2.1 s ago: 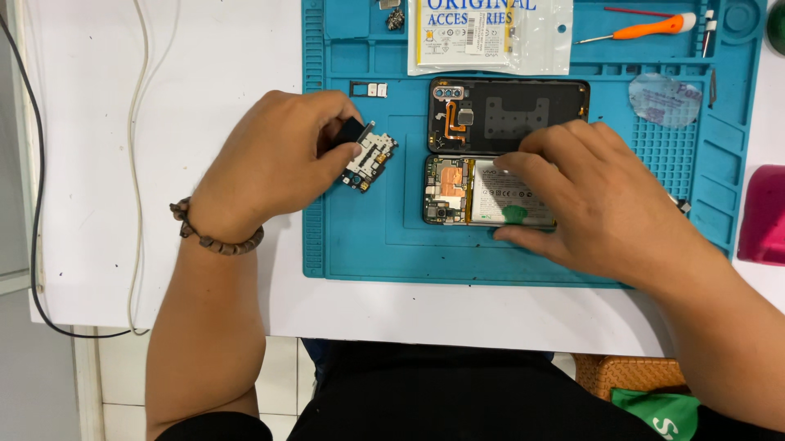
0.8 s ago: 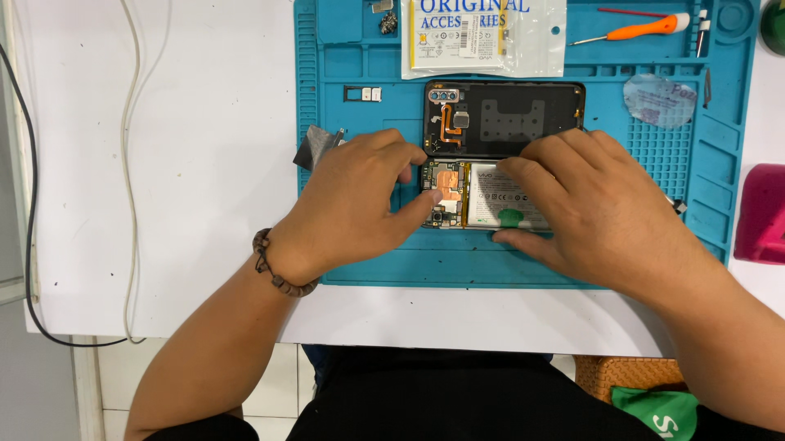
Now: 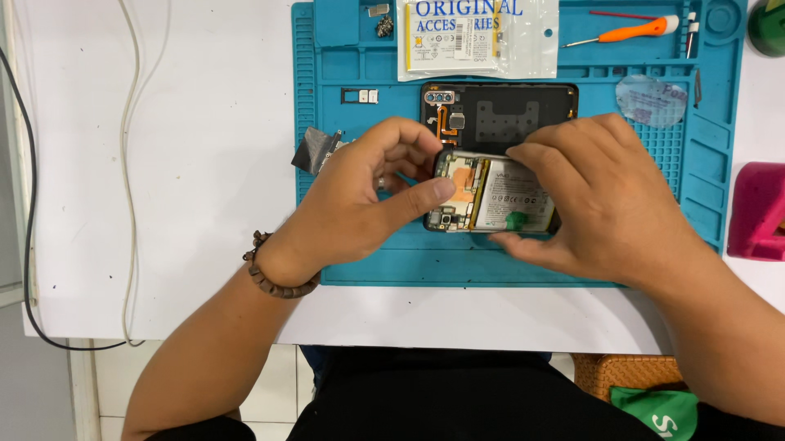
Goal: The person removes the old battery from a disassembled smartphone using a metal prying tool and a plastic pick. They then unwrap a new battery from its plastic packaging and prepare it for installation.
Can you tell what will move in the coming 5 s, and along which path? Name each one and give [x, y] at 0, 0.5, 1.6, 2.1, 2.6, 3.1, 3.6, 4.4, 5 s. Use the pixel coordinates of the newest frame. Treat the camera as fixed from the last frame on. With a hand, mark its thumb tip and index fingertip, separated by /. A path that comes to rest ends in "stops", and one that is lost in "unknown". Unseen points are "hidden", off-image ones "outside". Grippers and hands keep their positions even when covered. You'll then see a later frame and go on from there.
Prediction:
opened smartphone body: [491, 194] [478, 165] [495, 199] [499, 204] [459, 151] [456, 194] [487, 216] [490, 222] [494, 231]
battery with green pull tab: [514, 197] [492, 190] [498, 232] [503, 231] [470, 180] [472, 220] [494, 243] [494, 246] [498, 251]
left hand: [449, 187]/[441, 162] [458, 188]/[465, 131] [493, 233]/[486, 141] [497, 239]/[485, 132] [447, 181]/[438, 105] [443, 250]/[467, 128] [474, 269]/[500, 169] [476, 269]/[505, 178] [481, 271]/[514, 183]
right hand: [489, 237]/[515, 152] [491, 211]/[514, 122] [496, 192]/[536, 147] [495, 193]/[533, 134] [518, 180]/[541, 103] [511, 206]/[530, 174] [521, 204]/[583, 188] [517, 198]/[569, 183] [518, 189]/[540, 170]

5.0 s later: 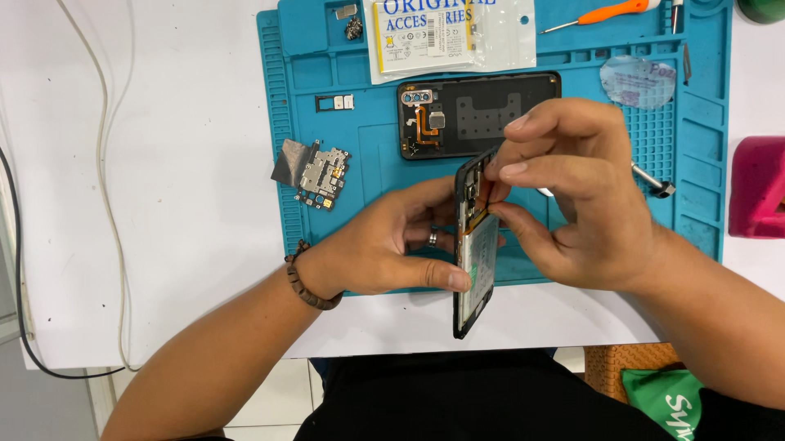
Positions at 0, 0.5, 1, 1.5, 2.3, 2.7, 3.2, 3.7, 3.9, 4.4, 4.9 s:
opened smartphone body: [477, 239] [476, 242] [474, 244] [474, 243] [436, 176] [434, 179] [435, 180] [435, 181] [437, 184] stops
battery with green pull tab: [482, 260] [481, 259] [479, 263] [479, 260] [457, 189] stops
left hand: [465, 282]/[496, 185] [469, 283]/[498, 188] [468, 286]/[499, 202] [470, 282]/[493, 211] [450, 245]/[447, 121] [456, 247]/[446, 127] [458, 246]/[445, 129] [461, 246]/[448, 132] [464, 248]/[448, 134] [464, 250]/[449, 132] [452, 269]/[440, 132]
right hand: [499, 192]/[517, 175] [497, 191]/[500, 184] [497, 195]/[489, 179] [498, 188]/[475, 183] [476, 239]/[495, 183] [470, 234]/[484, 196] [467, 221]/[482, 186] [469, 237]/[468, 169] [472, 235]/[467, 184] [470, 232]/[477, 230] [460, 239]/[466, 231]

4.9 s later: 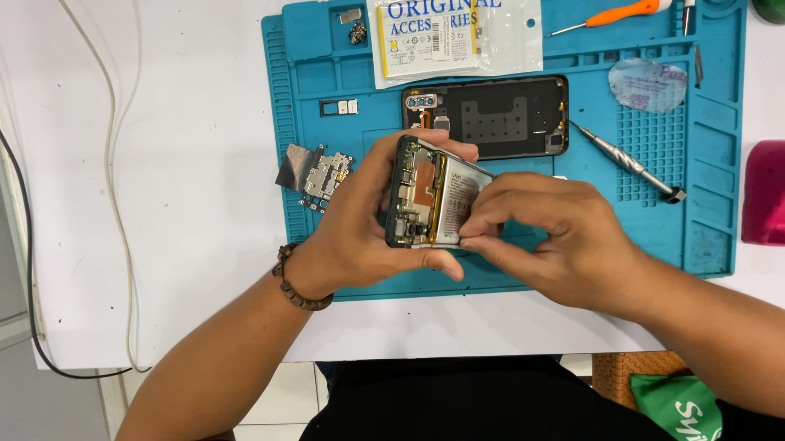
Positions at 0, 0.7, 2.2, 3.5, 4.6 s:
opened smartphone body: [439, 196] [440, 205] [434, 191] [424, 172] [428, 171]
battery with green pull tab: [460, 201] [459, 206] [452, 195] [447, 182] [452, 181]
left hand: [454, 278]/[443, 139] [460, 289]/[442, 147] [455, 272]/[425, 141] [451, 237]/[414, 113] [450, 229]/[402, 91]
right hand: [463, 247]/[469, 238] [460, 248]/[471, 245] [483, 235]/[477, 188] [465, 239]/[470, 236] [472, 217]/[482, 223]

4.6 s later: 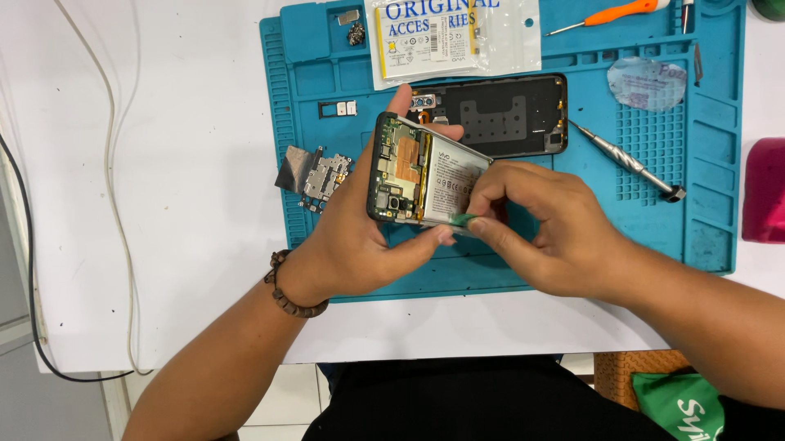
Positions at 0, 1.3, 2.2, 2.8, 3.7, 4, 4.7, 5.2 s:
opened smartphone body: [428, 173] [454, 198] [472, 238] [471, 237] [461, 257] [464, 254] [434, 240] [396, 213]
battery with green pull tab: [453, 183] [475, 216] [485, 241] [483, 237] [476, 252] [482, 249] [495, 245] [480, 211]
left hand: [450, 230]/[402, 93] [477, 283]/[458, 123] [476, 297]/[480, 163] [471, 289]/[488, 165] [466, 300]/[477, 182] [468, 307]/[479, 186] [442, 275]/[457, 180] [422, 216]/[424, 176]
right hand: [473, 218]/[483, 224] [459, 278]/[496, 275] [470, 310]/[467, 315] [473, 302]/[510, 308] [460, 321]/[494, 338] [462, 323]/[479, 338] [506, 277]/[523, 280] [501, 213]/[496, 196]

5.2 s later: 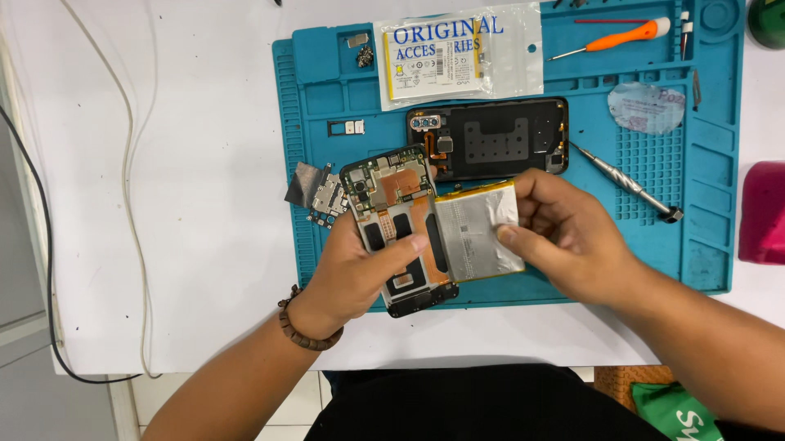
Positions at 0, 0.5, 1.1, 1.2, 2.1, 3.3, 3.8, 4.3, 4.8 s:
opened smartphone body: [400, 230] [404, 234] [408, 238] [409, 239] [422, 257] [445, 249] [435, 237] [446, 244] [452, 259]
battery with green pull tab: [480, 233] [481, 244] [484, 248] [486, 250] [493, 271] [631, 95] [644, 102] stops
left hand: [424, 235]/[427, 194] [428, 235]/[418, 192] [433, 238]/[420, 192] [435, 239]/[423, 195] [446, 265]/[444, 232] [434, 239]/[436, 179] [419, 269]/[398, 206] [379, 290]/[324, 215] [402, 164]/[394, 100]
right hand: [500, 233]/[496, 215] [492, 241]/[479, 217] [487, 249]/[480, 231] [490, 250]/[480, 230] [500, 274]/[487, 260] [598, 126]/[649, 68] [462, 319]/[474, 198] [478, 290]/[479, 202] [488, 295]/[461, 233]

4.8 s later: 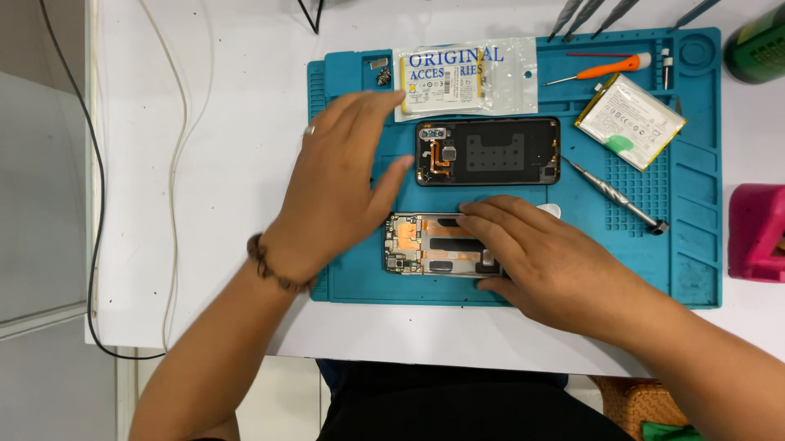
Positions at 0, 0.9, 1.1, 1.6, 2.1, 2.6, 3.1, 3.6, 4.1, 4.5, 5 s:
plastic pouch labeled Original Accessories: [465, 78] [477, 73] [484, 66] [440, 215] [379, 305] [345, 320] [406, 287] [475, 232] [447, 223] [427, 230] [378, 200]
yellow-edged battery in clear sleeve: [443, 81] [463, 75] [470, 70] [432, 222] [376, 298] [389, 294] [402, 290] [473, 238] [459, 226] [474, 232] [492, 198]
left hand: [408, 154]/[404, 100] [468, 90]/[486, 23] [468, 56]/[489, 26] [434, 204]/[455, 174] [379, 370]/[336, 312] [331, 341]/[312, 376] [445, 300]/[393, 233] [494, 265]/[484, 177] [430, 244]/[450, 161] [456, 227]/[476, 157] [405, 222]/[410, 149]
right hand: [481, 283]/[458, 221] [496, 247]/[507, 186] [545, 197]/[573, 140] [503, 235]/[498, 236] [396, 351]/[430, 330] [384, 326]/[390, 321] [463, 285]/[439, 292] [481, 244]/[470, 232] [504, 216]/[503, 210] [489, 228]/[491, 237] [562, 178]/[559, 192]

